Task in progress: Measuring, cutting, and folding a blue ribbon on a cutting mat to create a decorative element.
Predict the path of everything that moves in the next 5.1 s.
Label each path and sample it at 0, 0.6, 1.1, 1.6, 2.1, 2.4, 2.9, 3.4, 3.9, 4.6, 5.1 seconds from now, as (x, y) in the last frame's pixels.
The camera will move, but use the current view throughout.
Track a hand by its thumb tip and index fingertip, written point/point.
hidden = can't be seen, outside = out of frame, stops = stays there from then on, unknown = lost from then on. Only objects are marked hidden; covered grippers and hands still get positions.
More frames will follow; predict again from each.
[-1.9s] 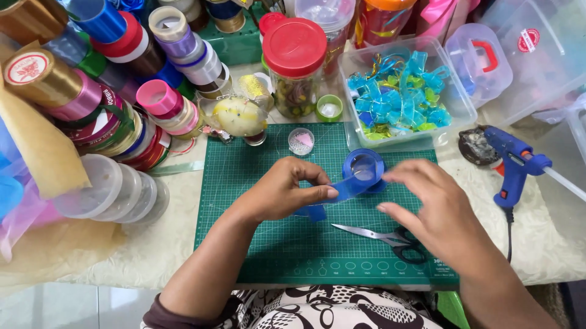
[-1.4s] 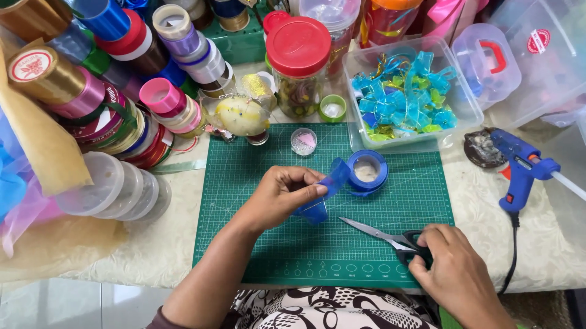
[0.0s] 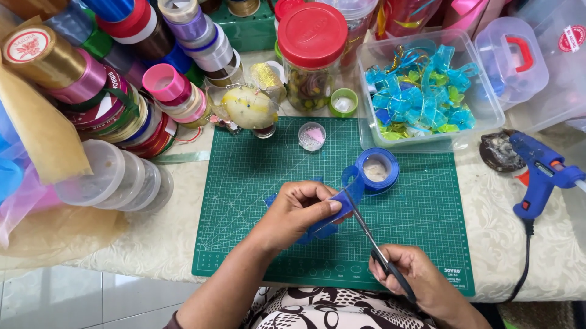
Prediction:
black-handled scissors: (376, 250) (377, 254) (385, 257) (447, 304) stops
roll of sheer blue ribbon: (376, 169) (376, 169) (376, 169) (376, 169) (376, 169) (376, 169) (376, 169) hidden hidden hidden (375, 191)
cut blue ribbon strips: (327, 216) (327, 219) (312, 212) (253, 164) (305, 161) (337, 168) (352, 162) (347, 168) (348, 163) (347, 161) (348, 138)
left hand: (340, 205)/(333, 214) (340, 207)/(332, 216) (321, 198)/(319, 208) (255, 146)/(256, 149) (310, 124)/(314, 129) (333, 141)/(338, 143) (341, 155)/(354, 155) (337, 155)/(350, 153) (346, 156)/(356, 153) (343, 153)/(355, 153) (340, 116)/(354, 107)
right hand: (386, 276)/(381, 280) (377, 276)/(382, 281) (388, 282)/(401, 277) (393, 208)/(379, 188) (329, 159)/(329, 157) (353, 197)/(357, 195) (357, 181)/(359, 166) (350, 193)/(356, 162) (349, 193)/(354, 160) (349, 193)/(353, 160) (381, 184)/(384, 147)

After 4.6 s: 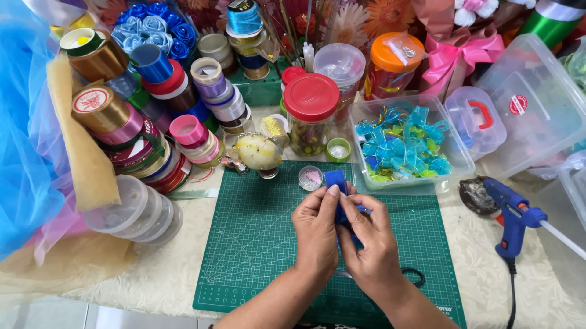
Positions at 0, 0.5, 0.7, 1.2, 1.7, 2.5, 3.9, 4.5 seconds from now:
roll of sheer blue ribbon: hidden (364, 223) (350, 221) (351, 213) (372, 215) (391, 214) stops
cut blue ribbon strips: (339, 196) (338, 176) (346, 174) (389, 134) (221, 117) (345, 165) (301, 174) (308, 184)
left hand: (336, 189)/(346, 190) (331, 158)/(342, 152) (340, 139)/(353, 138) (392, 109)/(402, 103) (163, 89)/(180, 75) (336, 139)/(340, 151) (267, 128)/(278, 129) (269, 147)/(273, 149)
right hand: (340, 224)/(343, 195) (368, 216)/(370, 185) (349, 223)/(357, 190) (325, 242)/(334, 210) (364, 248)/(380, 217) (348, 197)/(353, 162) (334, 226)/(335, 218) (342, 227)/(344, 225)

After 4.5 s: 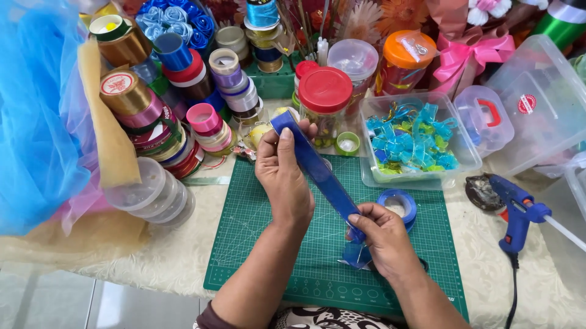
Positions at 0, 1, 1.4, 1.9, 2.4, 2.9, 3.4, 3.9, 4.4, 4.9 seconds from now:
black-handled scissors: (371, 266) (371, 266) (371, 266) (371, 266) (371, 266) (371, 266) (371, 266) (371, 266) (371, 266) (395, 274)
cut blue ribbon strips: (320, 172) (352, 234) (353, 233) (350, 212) (352, 219) (353, 225) (351, 226) (346, 231) (345, 230) (333, 230)
left hand: (286, 134)/(289, 135) (357, 240)/(353, 237) (357, 241)/(353, 235) (336, 211)/(334, 214) (340, 218)/(334, 223) (337, 224)/(333, 228) (338, 226)/(333, 230) (357, 249)/(362, 204) (355, 232)/(355, 229) (350, 222)/(346, 227)
right hand: (350, 217)/(351, 215) (359, 247)/(356, 246) (358, 247)/(354, 246) (361, 240)/(370, 230) (361, 245)/(365, 229) (367, 229)/(369, 214) (362, 227)/(360, 224) (355, 229)/(353, 231) (376, 226)/(377, 210) (416, 295)/(417, 280)

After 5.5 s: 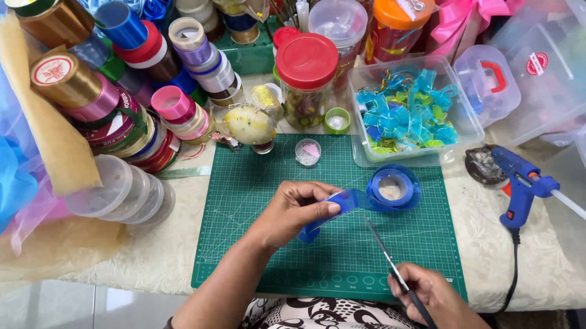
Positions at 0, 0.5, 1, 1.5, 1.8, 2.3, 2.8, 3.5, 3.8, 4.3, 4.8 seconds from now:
black-handled scissors: (396, 272) (377, 257) (374, 256) (372, 261) stops
cut blue ribbon strips: (324, 214) (325, 218) (325, 221) (321, 221) (320, 221) (275, 189) (322, 184) (341, 200) (356, 194) (355, 199) (359, 202)
left hand: (337, 209)/(333, 210) (342, 209)/(333, 215) (342, 212)/(334, 217) (338, 213)/(333, 217) (337, 211)/(332, 215) (278, 158)/(276, 166) (331, 170)/(325, 178) (355, 187)/(345, 178) (351, 187)/(355, 192) (347, 193)/(359, 187) (357, 199)/(360, 198)
right hand: (401, 278)/(404, 285) (376, 283)/(374, 283) (379, 282)/(374, 284) (370, 280)/(381, 286) (368, 277)/(381, 285) (380, 251)/(376, 236) (362, 215)/(355, 209) (372, 223)/(386, 192) (364, 199)/(379, 180) (361, 201)/(367, 193) (362, 199)/(371, 192)

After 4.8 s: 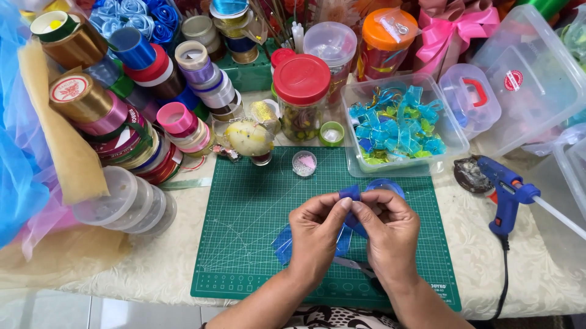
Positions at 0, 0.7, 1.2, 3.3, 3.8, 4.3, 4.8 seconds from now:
cut blue ribbon strips: (351, 207) (369, 219) (352, 238) (373, 249) (372, 242) (371, 237) (368, 236)
left hand: (348, 203)/(351, 202) (361, 217)/(357, 199) (336, 225)/(379, 260) (381, 202)/(389, 209) (381, 189)/(387, 198) (384, 184)/(386, 191) (380, 181)/(382, 189)
right hand: (354, 204)/(362, 197) (370, 209)/(368, 203) (364, 261)/(359, 253) (380, 328)/(371, 325) outside outside/(354, 327) outside

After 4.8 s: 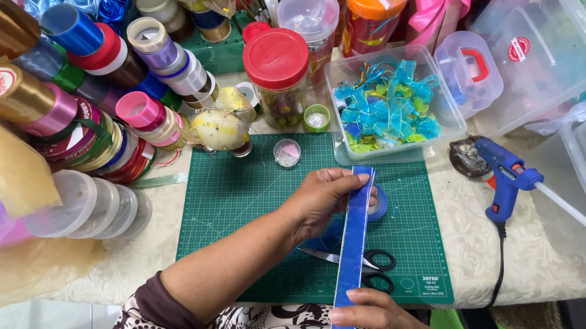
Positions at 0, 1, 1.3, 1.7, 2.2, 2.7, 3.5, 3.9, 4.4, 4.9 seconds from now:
black-handled scissors: (359, 265) (359, 265) (359, 265) (359, 265) (359, 265) (390, 271) (351, 277) (348, 277) (351, 281) (353, 281)
roll of sheer blue ribbon: (371, 202) (371, 202) (365, 204) (401, 174) (383, 185) stops
cut blue ribbon strips: (353, 239) (343, 205) (309, 207) (263, 219) (284, 236) (303, 229) (304, 239) stops
left hand: (367, 177)/(371, 184) (348, 149)/(347, 156) (326, 187)/(325, 191) (267, 210)/(269, 209) (292, 224)/(290, 225) (311, 221)/(311, 221) (327, 229)/(318, 234) (329, 232)/(318, 234) (328, 234)/(319, 237) (325, 230)/(315, 234)
right hand: outside outside/(328, 314) (371, 230)/(366, 209) (406, 200)/(414, 167) (380, 288)/(377, 268) (418, 284)/(415, 264) (365, 294)/(364, 297) (368, 293)/(366, 298) (364, 293)/(368, 298) (360, 294)/(376, 294)

